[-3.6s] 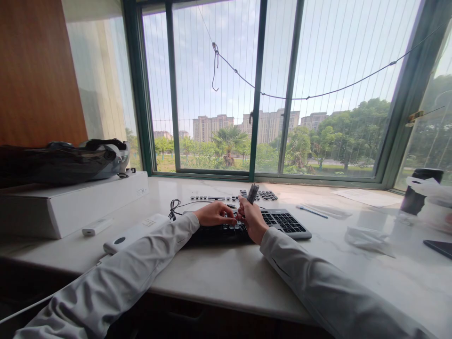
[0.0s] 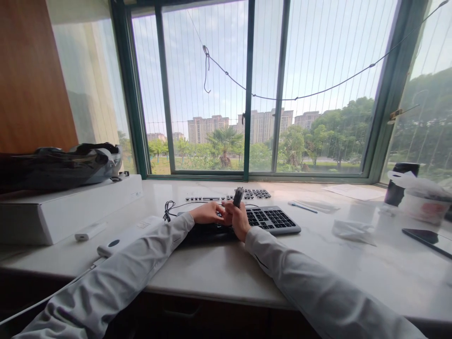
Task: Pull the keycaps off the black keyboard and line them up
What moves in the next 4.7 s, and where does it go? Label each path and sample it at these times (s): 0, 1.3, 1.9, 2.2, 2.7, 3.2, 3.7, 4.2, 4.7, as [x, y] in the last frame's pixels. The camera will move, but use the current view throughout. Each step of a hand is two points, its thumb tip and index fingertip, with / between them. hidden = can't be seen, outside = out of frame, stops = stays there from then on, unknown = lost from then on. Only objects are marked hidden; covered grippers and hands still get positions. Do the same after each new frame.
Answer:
dark keycap puller tool: hidden [226, 207] [227, 207] [227, 207] [226, 208] [227, 208] [239, 199] [246, 200] [242, 200]
black keycap: hidden hidden hidden hidden hidden hidden [220, 201] [216, 199] [212, 197]
left hand: [228, 225]/[224, 225] [218, 206]/[227, 202] [216, 207]/[226, 202] [216, 206]/[226, 200] [214, 207]/[226, 200] [218, 206]/[224, 200] [221, 204]/[222, 199] [220, 202]/[218, 199] [218, 201]/[216, 198]

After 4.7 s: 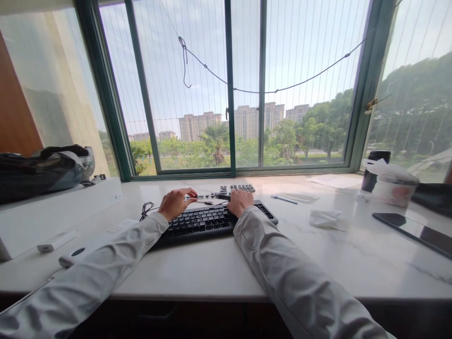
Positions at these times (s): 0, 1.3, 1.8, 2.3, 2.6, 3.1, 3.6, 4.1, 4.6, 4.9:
black keycap: [191, 196] [206, 194] [207, 194] [206, 195] [206, 195] hidden hidden hidden hidden hidden
left hand: [197, 199]/[196, 196] [209, 193]/[207, 192] [208, 190]/[209, 191] [209, 192]/[207, 192] [210, 193]/[207, 192] [208, 191]/[206, 192] [210, 191]/[209, 191] [209, 196]/[210, 193] stops

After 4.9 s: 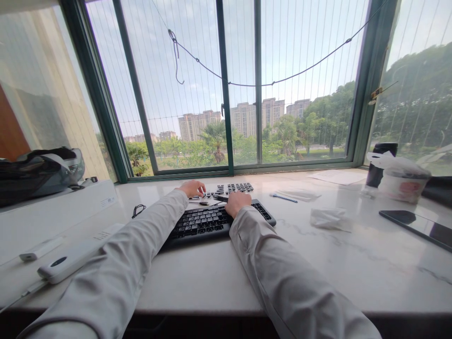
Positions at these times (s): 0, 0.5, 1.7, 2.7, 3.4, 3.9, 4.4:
dark keycap puller tool: [222, 198] [222, 198] [204, 197] [205, 197] [206, 196] [206, 197] [203, 198]
left hand: [205, 197]/[205, 193] [205, 195]/[206, 192] [195, 216]/[198, 213] [196, 221]/[200, 217] [195, 220]/[195, 221] [194, 221]/[194, 225] [192, 220]/[192, 229]
right hand: [228, 204]/[230, 201] [229, 204]/[230, 201] [188, 196]/[194, 209] [189, 199]/[196, 208] [190, 196]/[196, 205] [191, 193]/[194, 203] [188, 196]/[192, 205]

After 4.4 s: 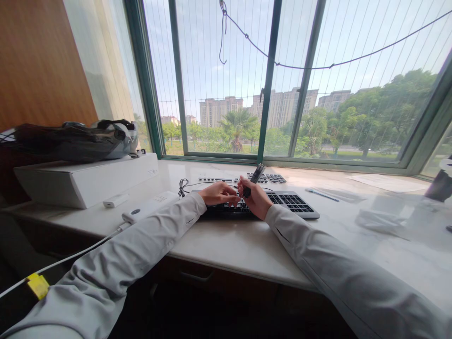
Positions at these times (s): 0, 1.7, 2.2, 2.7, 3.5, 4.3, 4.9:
left hand: [241, 199]/[236, 207] [234, 197]/[224, 204] [235, 198]/[225, 207] [237, 198]/[230, 204] [238, 207]/[232, 205] stops

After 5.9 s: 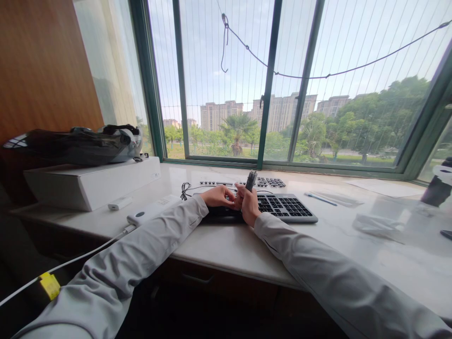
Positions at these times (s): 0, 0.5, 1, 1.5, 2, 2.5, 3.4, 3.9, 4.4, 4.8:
dark keycap puller tool: [249, 185] [250, 184] [250, 184] [250, 185] [258, 178] [239, 190] stops
left hand: [238, 209]/[236, 209] [238, 209]/[236, 208] [238, 209]/[236, 208] [238, 209]/[235, 209] [239, 204]/[237, 203] [235, 190]/[234, 188] [234, 188]/[235, 186] [227, 191]/[235, 186] stops
right hand: [236, 184]/[245, 196] [236, 184]/[245, 196] [236, 185]/[243, 196] [236, 185]/[244, 196] [245, 176]/[251, 190] [239, 191]/[241, 192] [242, 195]/[238, 187] stops

